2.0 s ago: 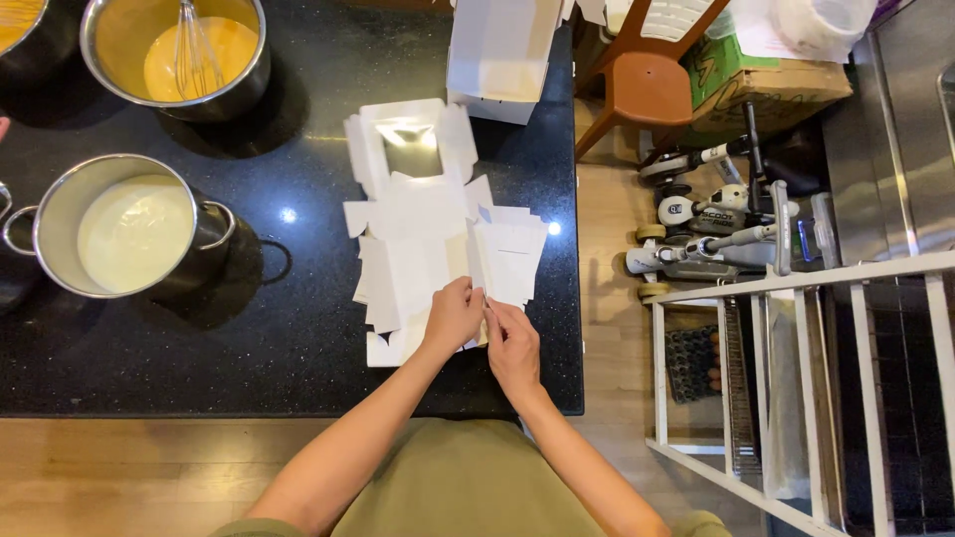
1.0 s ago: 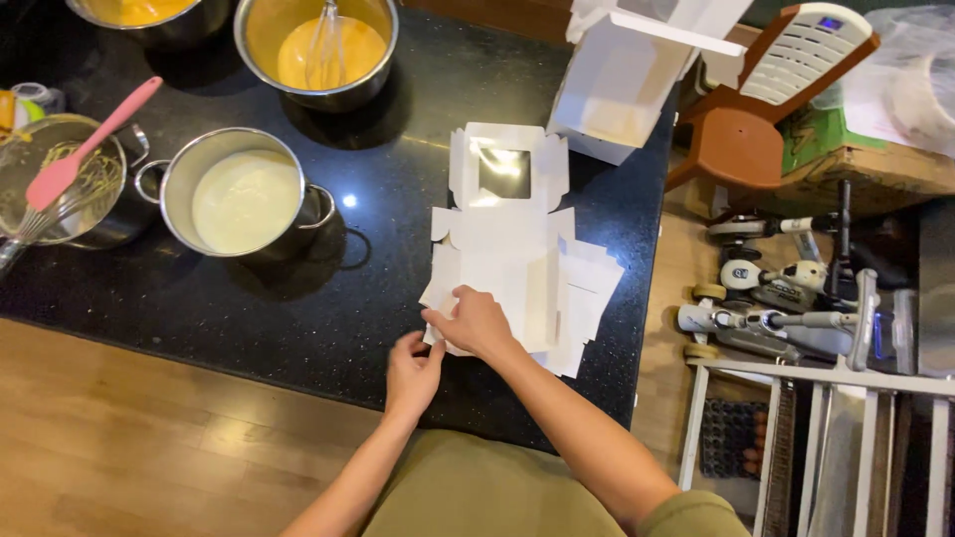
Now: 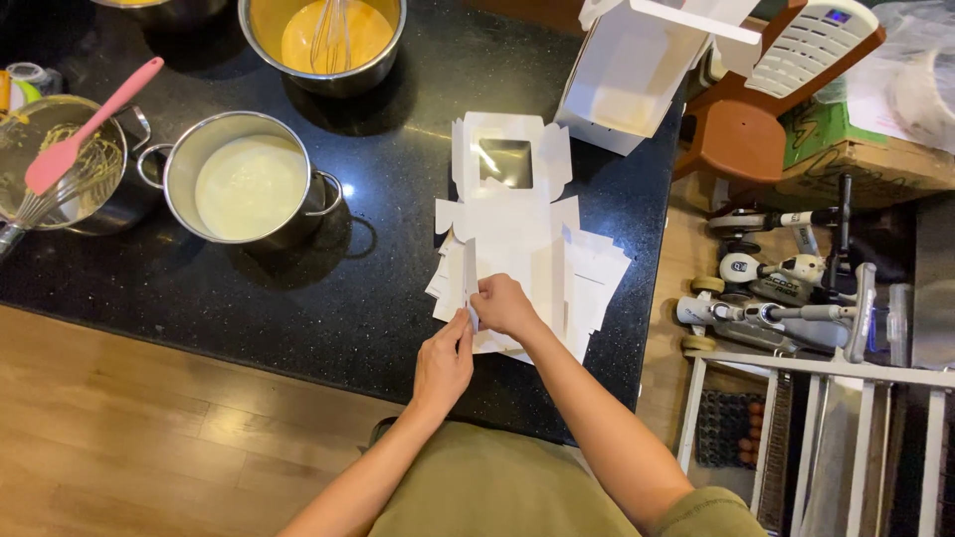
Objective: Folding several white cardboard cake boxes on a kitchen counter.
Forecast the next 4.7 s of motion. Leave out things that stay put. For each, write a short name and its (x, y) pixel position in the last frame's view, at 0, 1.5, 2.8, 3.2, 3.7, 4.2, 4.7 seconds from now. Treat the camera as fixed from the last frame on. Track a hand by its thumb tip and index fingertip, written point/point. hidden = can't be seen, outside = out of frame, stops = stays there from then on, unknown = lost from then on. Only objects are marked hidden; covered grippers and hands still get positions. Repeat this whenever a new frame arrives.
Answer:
white cardboard cake box with window: (510, 236) (507, 249) (522, 265) (517, 250) (524, 262) (525, 279) (526, 261)
left hand: (468, 327)/(465, 310) (550, 266)/(545, 276) (443, 236)/(439, 219) (462, 221)/(454, 228) (466, 243)/(456, 247) (487, 257)/(475, 226) (487, 226)/(486, 222)
right hand: (475, 297)/(482, 310) (556, 251)/(556, 260) (448, 267)/(473, 249) (469, 264)/(469, 258) (470, 256)/(465, 250) (556, 290)/(569, 293) (564, 239)/(560, 240)

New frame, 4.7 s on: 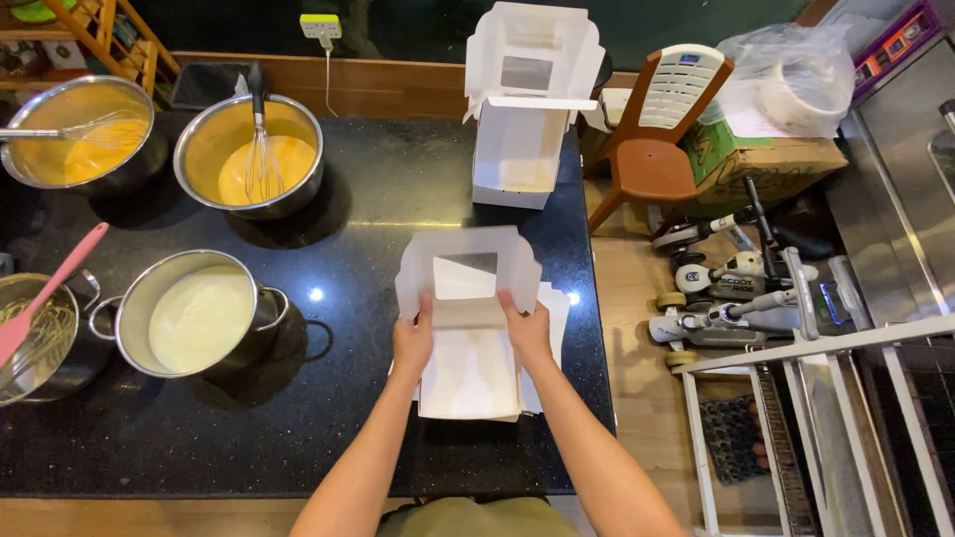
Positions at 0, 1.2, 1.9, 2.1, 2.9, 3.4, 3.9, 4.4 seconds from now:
white cardboard cake box with window: (469, 321) (417, 136) (426, 147) stops
white cardboard cake box with window: hidden (474, 331) (479, 338) (480, 355) (487, 378) (503, 402) (507, 423) (501, 401)
left hand: (428, 297)/(430, 294) (387, 113)/(387, 127) (449, 398)/(406, 354) (448, 427)/(415, 361) (442, 285)/(427, 292) (431, 276)/(434, 265) (444, 316)/(448, 300) (432, 272)/(432, 273)
right hand: (500, 292)/(500, 294) (506, 277)/(504, 273) (526, 363)/(555, 344) (532, 372)/(558, 353) (505, 412)/(533, 368) (499, 304)/(501, 273) (488, 306)/(482, 302) (499, 401)/(496, 362)

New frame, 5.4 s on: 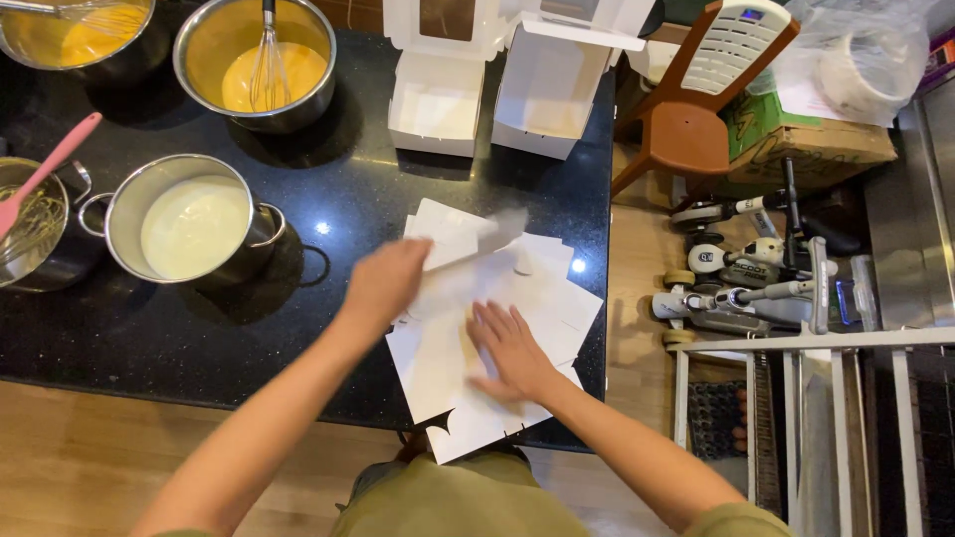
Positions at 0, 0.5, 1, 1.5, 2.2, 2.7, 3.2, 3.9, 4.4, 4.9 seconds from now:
white cardboard cake box with window: (470, 340) (477, 331) (467, 325) (465, 306) (463, 263) (477, 283) (460, 321) (444, 317) (439, 303) (450, 306)
left hand: (418, 260)/(426, 245) (447, 245)/(461, 230) (428, 352)/(463, 335) (440, 294)/(474, 277) (385, 280)/(367, 268) (433, 202)/(407, 183) (434, 240)/(429, 204) (400, 299)/(371, 283) (433, 305)/(405, 270) (382, 338)/(342, 325)
right hand: (472, 381)/(472, 319) (491, 427)/(475, 351) (463, 377)/(466, 312) (471, 397)/(462, 328) (461, 338)/(463, 327) (525, 215)/(553, 207) (496, 248)/(500, 211) (496, 305)/(530, 286) (448, 303)/(470, 268) (503, 335)/(542, 313)

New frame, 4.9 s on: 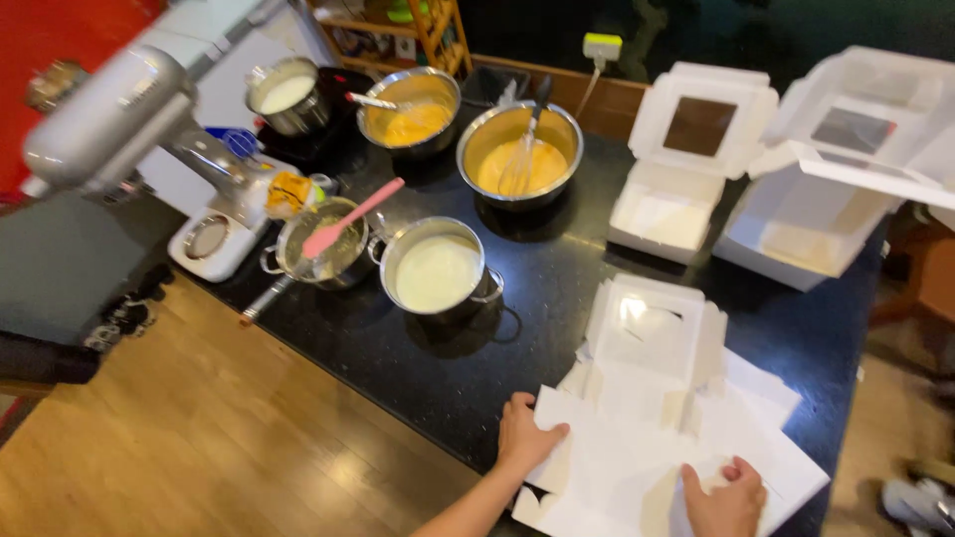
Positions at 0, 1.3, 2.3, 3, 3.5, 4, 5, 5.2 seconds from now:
white cardboard cake box with window: (634, 418) (646, 392) (633, 407) (615, 399) (617, 399) (618, 393) (595, 386) (601, 380)
left hand: (562, 428)/(526, 401) (588, 440)/(563, 403) (571, 536)/(558, 524) (681, 489)/(670, 468) (661, 476)/(662, 474) (662, 502)/(665, 477) (557, 497)/(556, 475) (557, 489)/(559, 467)
right hand: (686, 470)/(741, 463) (683, 473)/(726, 452) outside outside (677, 511)/(682, 505) (678, 470)/(701, 463) (564, 459)/(567, 461) (565, 454)/(572, 464)

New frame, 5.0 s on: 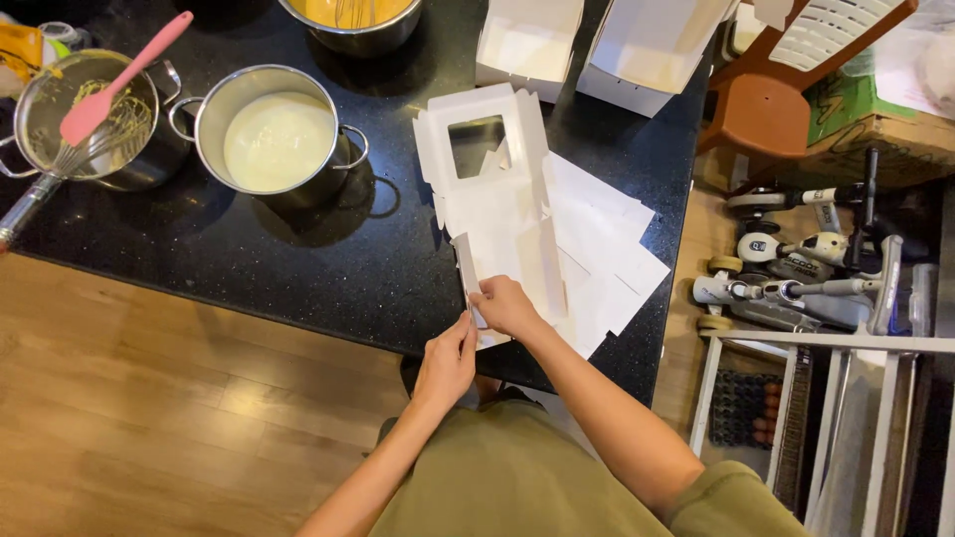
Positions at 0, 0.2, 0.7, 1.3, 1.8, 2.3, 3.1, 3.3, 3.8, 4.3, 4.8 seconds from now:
white cardboard cake box with window: (495, 221) (501, 214) (511, 204) (510, 215) (510, 244) (526, 257) (511, 231) (516, 237) (526, 273) (503, 259) outside
left hand: (474, 328)/(469, 311) (473, 321)/(471, 303) (502, 270)/(483, 242) (550, 233)/(545, 256) (546, 229)/(556, 227) (444, 260)/(431, 263) (456, 220)/(450, 230) (463, 234)/(456, 239) (479, 255)/(453, 222) (461, 225)/(460, 207) outside
right hand: (473, 298)/(476, 300) (474, 293)/(481, 301) (550, 184)/(555, 185) (564, 202)/(562, 213) (552, 228)/(561, 225) (468, 278)/(495, 246) (468, 268)/(466, 260) (468, 258)/(462, 249) (504, 280)/(503, 271) (554, 288)/(557, 260) (570, 43)/(575, 41)

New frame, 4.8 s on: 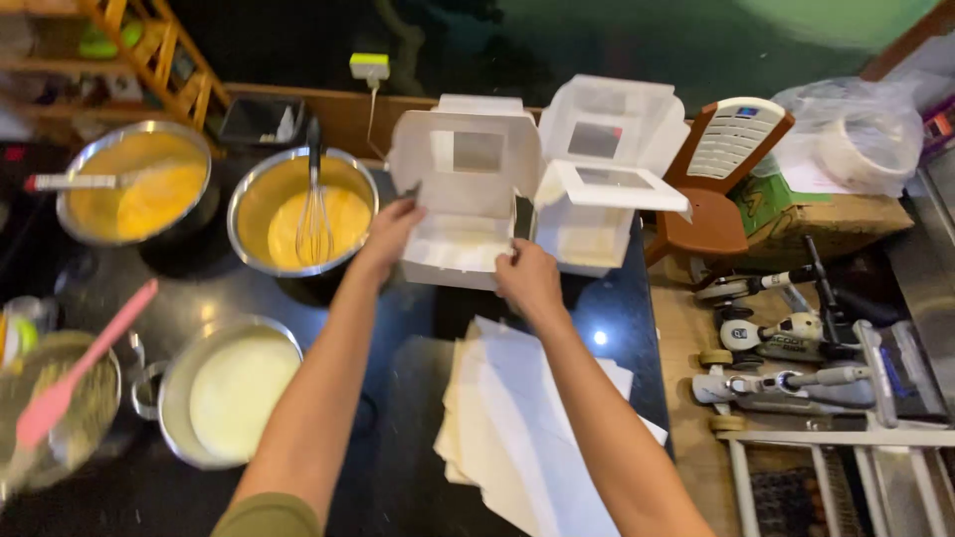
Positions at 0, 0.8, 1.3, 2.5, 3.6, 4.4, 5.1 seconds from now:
white cardboard cake box with window: (537, 447) (537, 447) (537, 447) (537, 447) (527, 442) (520, 445) (521, 471)
left hand: (420, 210)/(417, 205) (433, 229)/(433, 204) (435, 237)/(422, 221) (424, 237)/(417, 221) (493, 468)/(468, 432) outside/(533, 502) (513, 333)/(515, 322)
right hand: (504, 255)/(509, 245) (508, 225)/(510, 238) (517, 234)/(516, 245) (509, 248)/(519, 225) (614, 447)/(629, 428) (615, 444)/(622, 424) (596, 459)/(613, 423)

